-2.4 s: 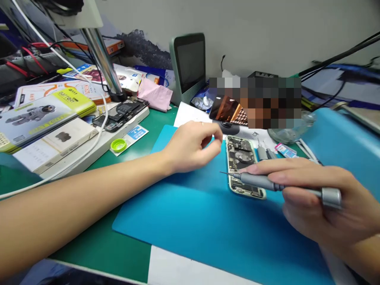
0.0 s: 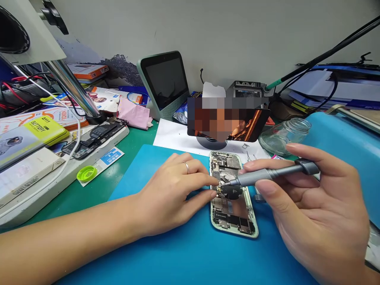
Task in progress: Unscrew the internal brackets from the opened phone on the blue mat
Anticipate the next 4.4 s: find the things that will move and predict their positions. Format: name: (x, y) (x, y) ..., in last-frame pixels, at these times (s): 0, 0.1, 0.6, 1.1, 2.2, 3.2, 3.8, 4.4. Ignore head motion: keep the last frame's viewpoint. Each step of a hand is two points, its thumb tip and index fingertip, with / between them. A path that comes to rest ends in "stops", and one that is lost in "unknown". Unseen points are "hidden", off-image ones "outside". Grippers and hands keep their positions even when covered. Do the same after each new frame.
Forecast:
left hand: (214, 190)/(219, 185) (214, 189)/(219, 186) (213, 189)/(218, 190) (212, 188)/(216, 193) (210, 187)/(213, 190) (210, 189)/(214, 190) (211, 188)/(216, 189) (211, 188)/(218, 190)
right hand: (261, 180)/(288, 147) (262, 179)/(289, 147) (258, 178)/(285, 149) (256, 178)/(281, 149) (253, 178)/(279, 150) stops

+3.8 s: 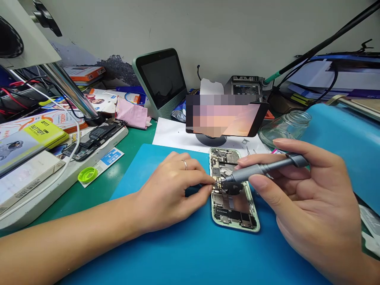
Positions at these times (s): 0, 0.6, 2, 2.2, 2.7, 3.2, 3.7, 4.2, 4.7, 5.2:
gray precision screwdriver: (261, 169) (260, 169) (262, 169) (262, 168) (261, 181) (250, 181) (247, 181) (220, 180) (229, 175) (232, 175)
left hand: (211, 183)/(216, 185) (211, 184)/(218, 186) (211, 183)/(216, 183) (210, 182)/(215, 183) (211, 221)/(213, 220) (212, 220)/(212, 216) (213, 220)/(219, 209) (208, 219)/(200, 222) (213, 220)/(216, 216) (213, 220)/(218, 215)
right hand: (252, 173)/(277, 141) (252, 172)/(275, 143) (252, 173)/(276, 143) (252, 174)/(276, 141) (250, 185)/(273, 147) (242, 189)/(256, 154) (240, 190)/(253, 155) (218, 191)/(204, 156) (250, 184)/(231, 146) (236, 182)/(229, 144)

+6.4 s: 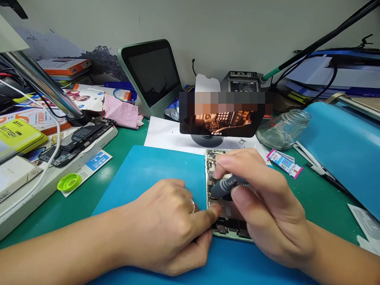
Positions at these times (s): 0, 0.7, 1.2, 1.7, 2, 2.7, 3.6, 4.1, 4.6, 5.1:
gray precision screwdriver: (226, 184) (223, 186) (225, 184) (226, 188) (224, 190) (223, 191) (233, 184) (248, 191) (255, 178) (255, 175)
left hand: (208, 228)/(209, 230) (206, 227)/(204, 229) (206, 225)/(200, 234) (206, 224)/(198, 234) (204, 225)/(197, 235) (205, 225)/(195, 237) (208, 223)/(212, 219) (213, 204)/(205, 197) (197, 181)/(197, 188) (196, 190)/(199, 170)
right hand: (234, 189)/(210, 167) (222, 196)/(212, 171) (218, 195)/(217, 162) (225, 197)/(216, 166) (221, 204)/(211, 185) (216, 205)/(214, 181) (230, 191)/(235, 155) unknown

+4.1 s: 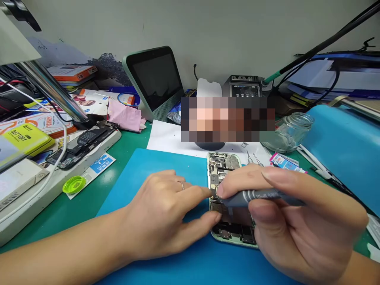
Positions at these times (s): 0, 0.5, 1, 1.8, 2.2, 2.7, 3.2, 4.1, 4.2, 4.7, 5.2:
gray precision screwdriver: (250, 196) (256, 183) (256, 180) (256, 214) (245, 220) (238, 218) (231, 216) (236, 214) (234, 217) (237, 211) (246, 209)
left hand: (215, 208)/(207, 201) (199, 185)/(199, 192) (198, 194)/(201, 173) (190, 222)/(193, 231) (192, 224)/(203, 225) (193, 218)/(203, 221) (194, 213)/(195, 225) (193, 212)/(204, 222) (193, 213)/(202, 223) (194, 212)/(206, 222) (195, 216)/(206, 225)

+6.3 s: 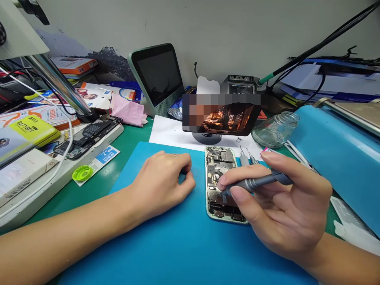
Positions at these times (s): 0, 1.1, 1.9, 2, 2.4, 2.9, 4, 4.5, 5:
gray precision screwdriver: (251, 184) (251, 179) (243, 183) (243, 183) (246, 184) (243, 182) (243, 180) stops
left hand: (187, 173)/(186, 176) (184, 182)/(189, 175) (194, 203)/(208, 205) (194, 204)/(210, 206) (200, 208)/(211, 208) (201, 209)/(206, 215) (203, 207)/(207, 213) (203, 206)/(207, 213) (203, 206)/(200, 215)
right hand: (234, 187)/(262, 153) (237, 181)/(260, 144) (230, 182)/(240, 155) (231, 182)/(239, 156) (233, 183)/(243, 157) (233, 180)/(237, 157) (233, 181)/(238, 155) (232, 179)/(241, 153) (231, 179)/(239, 152)

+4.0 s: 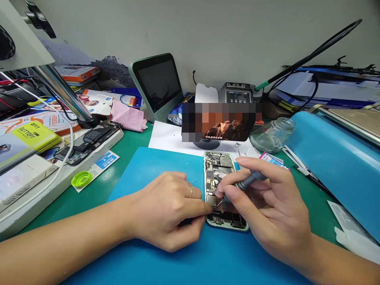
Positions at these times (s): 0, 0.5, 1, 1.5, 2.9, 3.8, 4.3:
left hand: (201, 213)/(205, 219) (202, 211)/(206, 219) (202, 211)/(199, 221) (202, 210)/(209, 214) (208, 219)/(208, 221) stops

